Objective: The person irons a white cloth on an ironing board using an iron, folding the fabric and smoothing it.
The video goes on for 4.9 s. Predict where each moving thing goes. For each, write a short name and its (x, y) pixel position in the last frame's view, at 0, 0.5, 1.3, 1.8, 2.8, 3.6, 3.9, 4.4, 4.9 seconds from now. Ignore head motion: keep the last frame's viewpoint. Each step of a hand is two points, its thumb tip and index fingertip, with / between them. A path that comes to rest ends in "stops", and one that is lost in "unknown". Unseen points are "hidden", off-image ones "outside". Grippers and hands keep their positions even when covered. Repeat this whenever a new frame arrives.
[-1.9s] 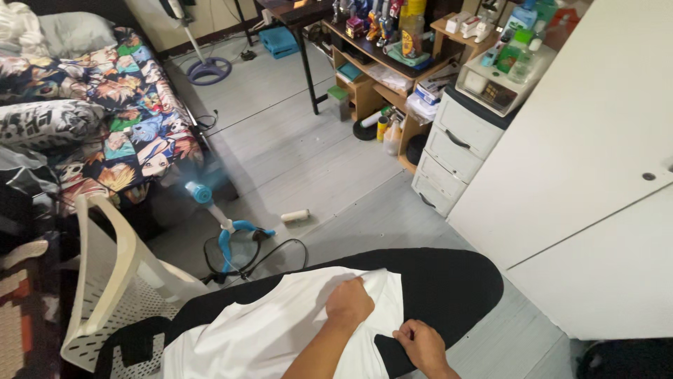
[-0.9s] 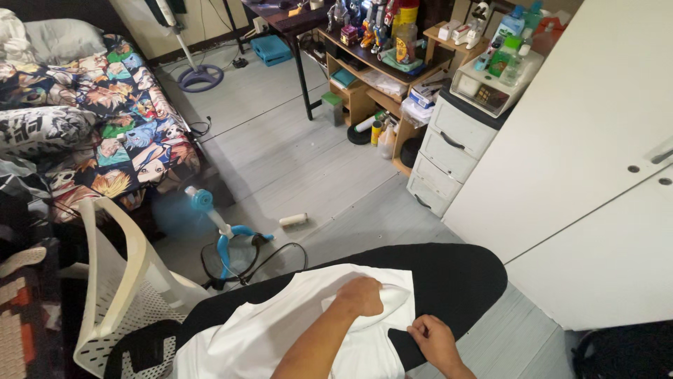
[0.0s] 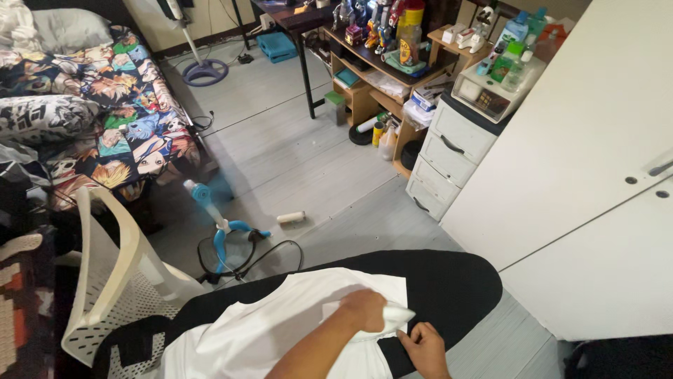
white clothes iron: (372, 318) (346, 303) (324, 309) (332, 301) hidden (374, 291) (377, 304) (365, 318) (374, 324)
left hand: (372, 322)/(380, 313) (352, 307)/(358, 293) (328, 314)/(329, 296) (336, 303)/(337, 288) unknown
right hand: (400, 334)/(417, 344) (395, 329)/(398, 299) (372, 319)/(384, 275) (374, 326)/(386, 275) (374, 331)/(397, 278) (399, 342)/(396, 333) (400, 339)/(401, 332) (401, 346)/(399, 329) (395, 364)/(412, 322)

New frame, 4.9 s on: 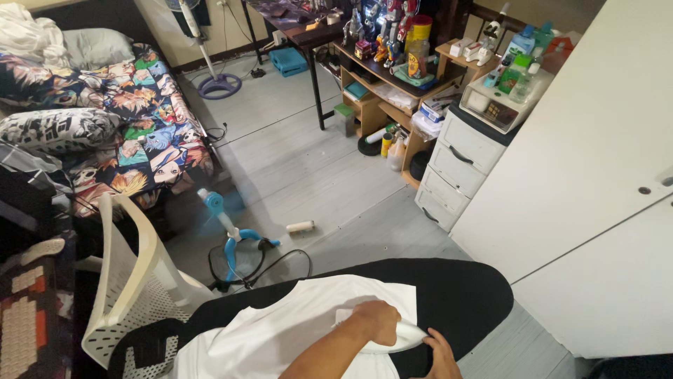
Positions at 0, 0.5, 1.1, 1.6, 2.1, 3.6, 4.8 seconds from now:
white clothes iron: (382, 333) (364, 324) (376, 302) (291, 361) (150, 374) (144, 364) (144, 364)
white T-shirt: (289, 335) (289, 335) (289, 335) (288, 361) (231, 378) outside (338, 347)
left hand: (381, 336)/(395, 326) (362, 326)/(373, 313) (382, 305)/(383, 294) (294, 361)/(285, 345) (152, 368)/(136, 369) (241, 363)/(231, 361) (312, 348)/(307, 359)
right hand: (403, 375)/(421, 332) (395, 369)/(405, 333) (394, 363)/(398, 331) (360, 331)/(381, 293) (323, 333)/(330, 303) (328, 369)/(322, 363) (373, 365)/(389, 310)

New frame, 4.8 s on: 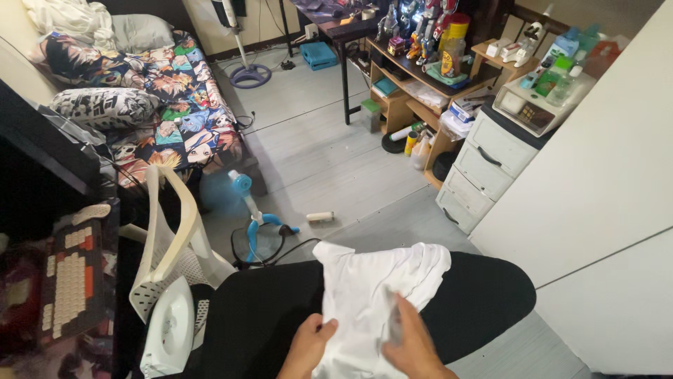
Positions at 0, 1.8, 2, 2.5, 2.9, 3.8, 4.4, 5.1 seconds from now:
white T-shirt: (368, 305) (366, 173) (357, 150) (368, 256) (375, 285) (363, 294) (357, 288) (353, 246)
left hand: (333, 319)/(327, 329) (311, 179)/(317, 163) (284, 140)/(287, 130) (286, 301)/(289, 291) (298, 305)/(294, 307) (280, 261)/(271, 259) (305, 337)/(305, 343) (258, 244)/(252, 240)
right hand: (390, 339)/(409, 289) (423, 129)/(420, 121) (442, 116)/(437, 112) (450, 258)/(449, 257) (447, 275)/(455, 271) (419, 246)/(424, 252) (426, 300)/(429, 302) (439, 227)/(442, 236)

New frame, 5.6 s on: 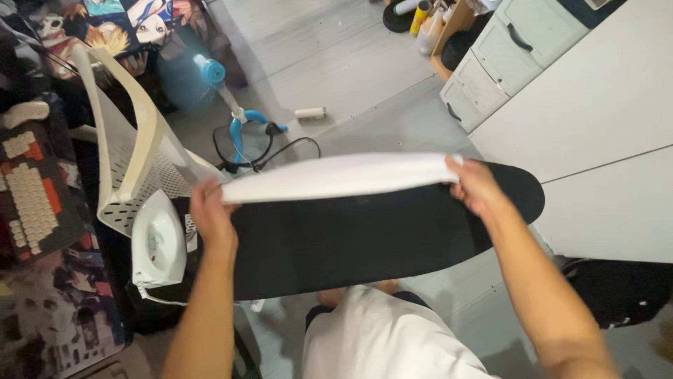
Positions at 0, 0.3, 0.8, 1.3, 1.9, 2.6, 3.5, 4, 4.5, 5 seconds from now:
white T-shirt: (342, 177) (340, 201) (337, 199) (339, 197) (335, 196) (341, 150) (337, 193) (339, 196) (332, 203) (332, 203)
left hand: (218, 189)/(215, 178) (241, 250)/(227, 243) (238, 174)/(234, 181) (248, 173)/(239, 181) (256, 230)/(245, 236) (211, 160)/(216, 158) (242, 171)/(235, 174) (242, 175)/(236, 184) (250, 244)/(236, 246) (223, 227)/(217, 223)
right hand: (448, 158)/(446, 167) (435, 214)/(444, 219) (412, 151)/(422, 155) (419, 155)/(425, 148) (416, 204)/(436, 187) (458, 127)/(454, 132) (412, 143)/(422, 146) (424, 145)/(431, 136) (429, 209)/(446, 191) (327, 218)/(333, 204)

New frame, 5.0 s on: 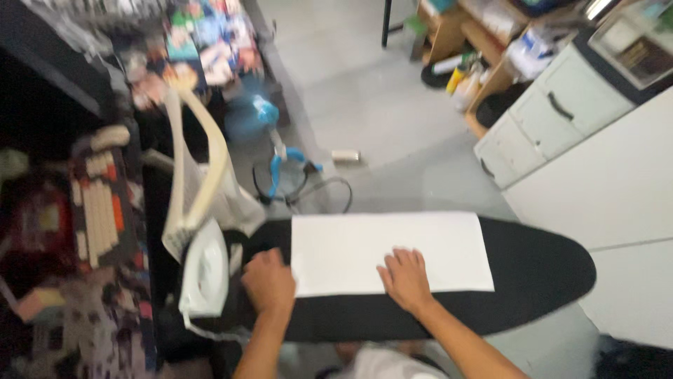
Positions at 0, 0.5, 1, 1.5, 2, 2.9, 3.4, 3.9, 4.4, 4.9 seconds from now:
white clothes iron: (205, 272) (210, 262) (311, 282) (312, 247) (310, 267) (320, 263) (332, 249) (423, 271) (461, 241) (466, 287)
left hand: (280, 268)/(275, 263) (206, 250)/(187, 250) (306, 291)/(303, 279) (315, 230)/(300, 227) (314, 257)/(304, 255) (329, 253)/(318, 255) (339, 236)/(330, 234) (432, 276)/(427, 258) (471, 240)/(468, 226) (478, 292)/(485, 288)
right hand: (380, 269)/(386, 256) (319, 273)/(327, 243) (357, 266)/(356, 253) (421, 272)/(440, 252) (428, 273)/(448, 250) (442, 272)/(457, 247) (445, 277)/(459, 255) (447, 289)/(458, 264) (458, 288)/(460, 272) (525, 287)/(538, 277)

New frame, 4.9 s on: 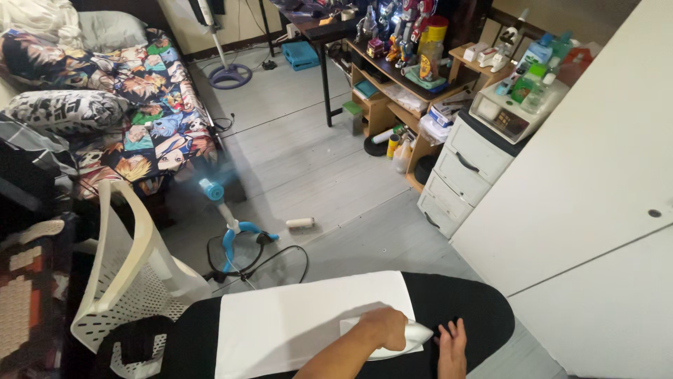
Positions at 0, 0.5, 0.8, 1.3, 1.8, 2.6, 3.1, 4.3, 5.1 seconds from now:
white clothes iron: (387, 337) (310, 350) (241, 365) (229, 323) (234, 333) (365, 342) (370, 353) (328, 355) (378, 296)
left hand: (390, 340)/(402, 335) (311, 353)/(321, 341) (241, 355)/(238, 339) (227, 310)/(228, 312) (237, 319)/(234, 321) (368, 346)/(373, 334) (374, 355)/(378, 340) (333, 355)/(337, 337) (385, 287)/(379, 282)
right hand: (448, 329)/(462, 318) (352, 323)/(366, 294) (344, 326)/(359, 297) (345, 329)/(360, 299) (346, 330)/(361, 301) (422, 344)/(432, 321) (415, 343)/(416, 337) (414, 336)/(437, 324) (417, 336)/(439, 321)

